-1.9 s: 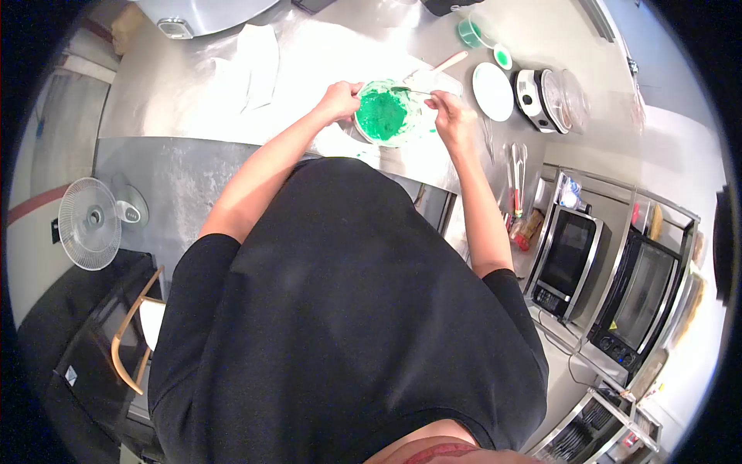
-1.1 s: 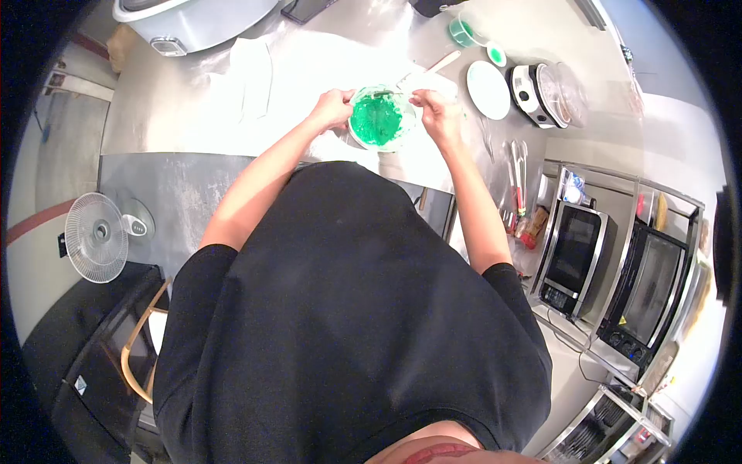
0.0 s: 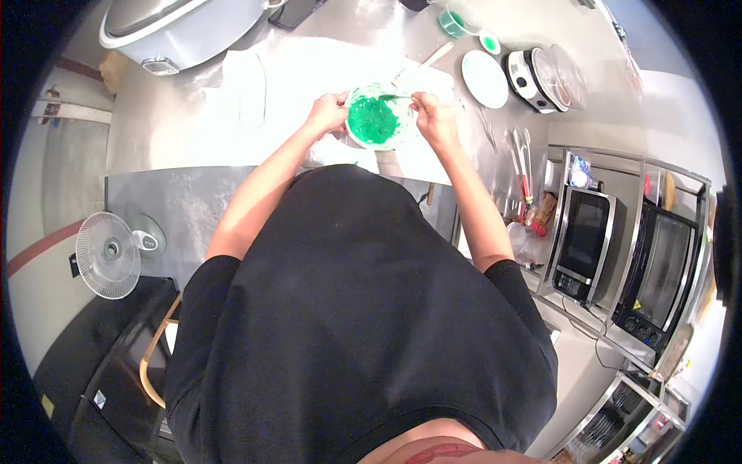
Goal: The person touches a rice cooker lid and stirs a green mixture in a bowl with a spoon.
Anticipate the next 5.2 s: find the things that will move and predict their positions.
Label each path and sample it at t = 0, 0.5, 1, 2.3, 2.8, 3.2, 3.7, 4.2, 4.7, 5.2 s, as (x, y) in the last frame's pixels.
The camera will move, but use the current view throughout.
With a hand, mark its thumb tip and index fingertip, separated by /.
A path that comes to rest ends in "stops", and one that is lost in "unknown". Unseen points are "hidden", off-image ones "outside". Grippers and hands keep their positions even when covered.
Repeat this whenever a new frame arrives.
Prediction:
metal spoon: (397, 96) (410, 104) (404, 106) (378, 96) (380, 90) (387, 87) (370, 105) (404, 104) (382, 95) (398, 103)
left hand: (346, 107)/(350, 97) (346, 109)/(351, 97) (347, 110)/(349, 99) (343, 111)/(346, 95) (343, 112)/(346, 97) (344, 110)/(352, 97) (353, 100)/(358, 93) (362, 86)/(368, 75) (348, 110)/(351, 100) (346, 107)/(351, 91)
right hand: (419, 107)/(415, 101) (432, 114)/(428, 108) (418, 112)/(418, 110) (402, 97)/(404, 96) (402, 87)/(399, 83) (409, 94)/(399, 84) (398, 108)/(388, 99) (414, 104)/(409, 98) (402, 92)/(398, 88) (416, 101)/(410, 100)

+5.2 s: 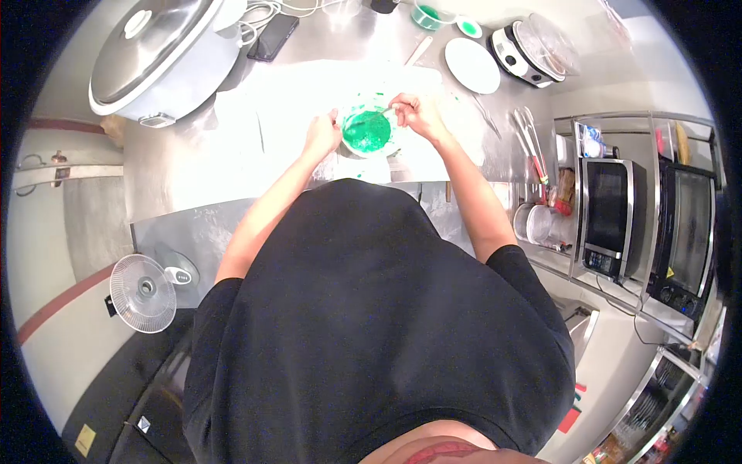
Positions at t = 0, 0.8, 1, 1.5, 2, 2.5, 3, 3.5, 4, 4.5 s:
metal spoon: (380, 111) (397, 118) (388, 135) (386, 140) (393, 141) (394, 136) (390, 138) (400, 122) stops
right hand: (397, 105)/(391, 106) (419, 124)/(415, 124) (413, 132)/(409, 133) (411, 140)/(407, 140) (413, 138)/(410, 140) (411, 129)/(409, 133) (414, 126)/(411, 127) (418, 126)/(415, 124) (421, 135)/(414, 136) (415, 133)/(409, 136)

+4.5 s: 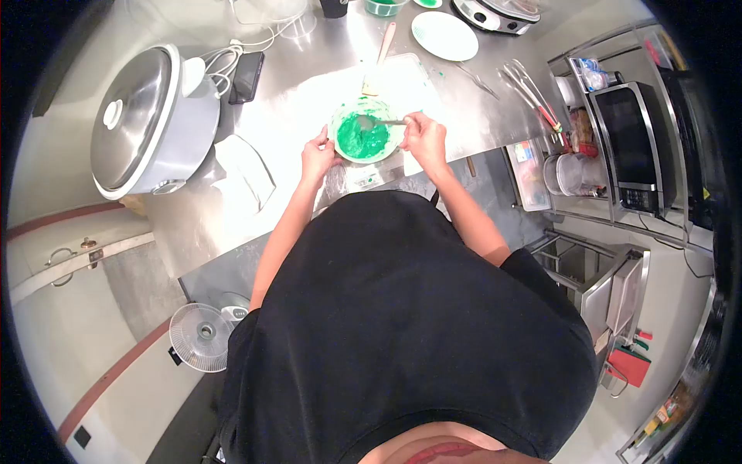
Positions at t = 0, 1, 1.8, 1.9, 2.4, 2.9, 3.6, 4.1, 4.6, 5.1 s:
metal spoon: (384, 122) (376, 123) (380, 115) (383, 124) (377, 118) (388, 139) (385, 129) (381, 110) (383, 124) (381, 124)
right hand: (403, 125)/(399, 129) (400, 113)/(401, 117) (406, 111)/(404, 114) (406, 118)/(404, 120) (400, 114)/(398, 117) (405, 130)/(405, 130) (407, 122)/(404, 125) (404, 116)/(399, 117) stops

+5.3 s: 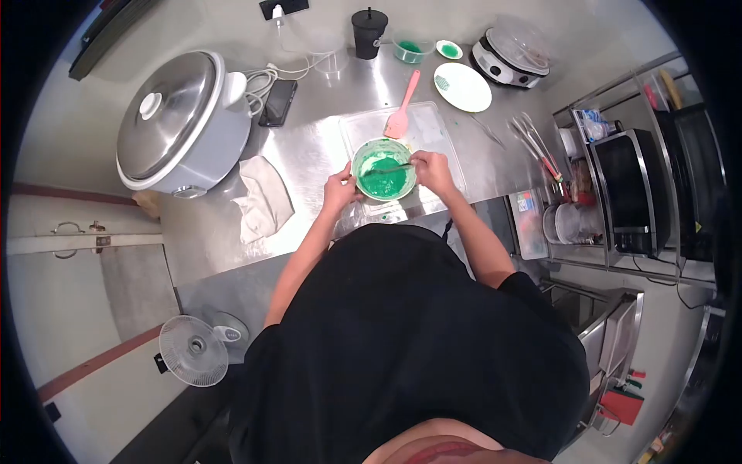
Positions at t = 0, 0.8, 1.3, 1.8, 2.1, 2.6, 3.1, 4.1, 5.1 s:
metal spoon: (392, 169) (400, 183) (413, 171) (403, 180) (403, 165) (404, 169) (408, 161) (401, 173) (408, 163)
right hand: (420, 156)/(416, 156) (420, 181)/(417, 185) (439, 177)/(433, 178) (431, 186)/(426, 179) (428, 172)/(423, 167) (426, 175)/(423, 176) (429, 170)/(426, 170) (426, 176)/(422, 174) (423, 150)/(421, 150)

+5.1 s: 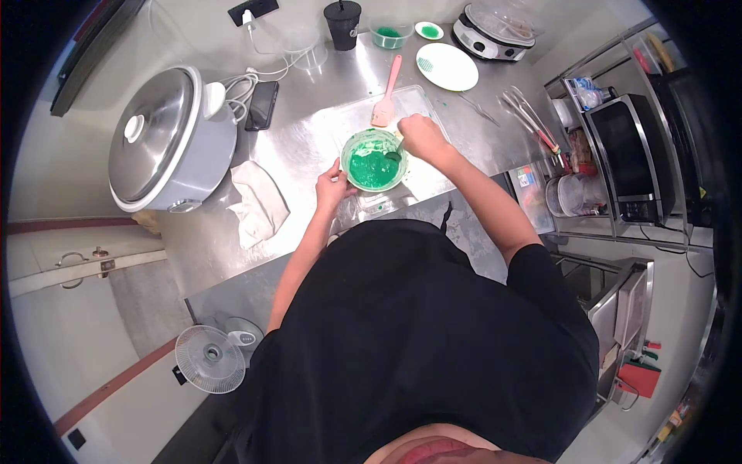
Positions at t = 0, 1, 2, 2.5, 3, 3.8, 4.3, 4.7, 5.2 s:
metal spoon: (397, 151) (401, 156) (397, 162) (395, 178) (397, 156) (390, 175) (398, 164) (395, 162) (394, 175)
right hand: (410, 135)/(408, 136) (429, 164)/(423, 162) (416, 165)/(411, 168) (415, 168)/(410, 168) (413, 158)/(410, 154) (406, 177)/(403, 177) (414, 165)/(411, 163) (412, 159)/(407, 159) (416, 166)/(413, 164)

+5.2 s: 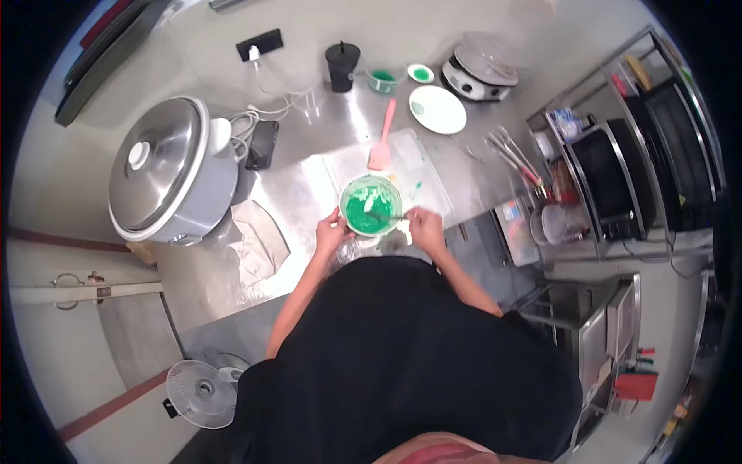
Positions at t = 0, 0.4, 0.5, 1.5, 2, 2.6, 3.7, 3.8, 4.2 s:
bowl of green mixture: (371, 205) (371, 205) (371, 205) (369, 206) (370, 206) (370, 206) (369, 198) (360, 190) (344, 155)
metal spoon: (390, 217) (397, 200) (378, 207) (394, 217) (394, 223) (388, 211) (384, 195) stops
left hand: (345, 217)/(339, 209) (344, 219)/(339, 208) (346, 218)/(340, 207) (344, 219)/(341, 207) (284, 240)/(283, 228) (265, 251)/(265, 246) (349, 219)/(340, 217) (342, 212)/(334, 211) (331, 178)/(324, 178)
right hand: (413, 210)/(411, 208) (409, 210)/(407, 208) (404, 209)/(400, 206) (399, 211)/(396, 209) (396, 228)/(393, 227) (403, 217)/(400, 218) (449, 310)/(451, 313) (449, 299)/(449, 302) (455, 290)/(453, 293)

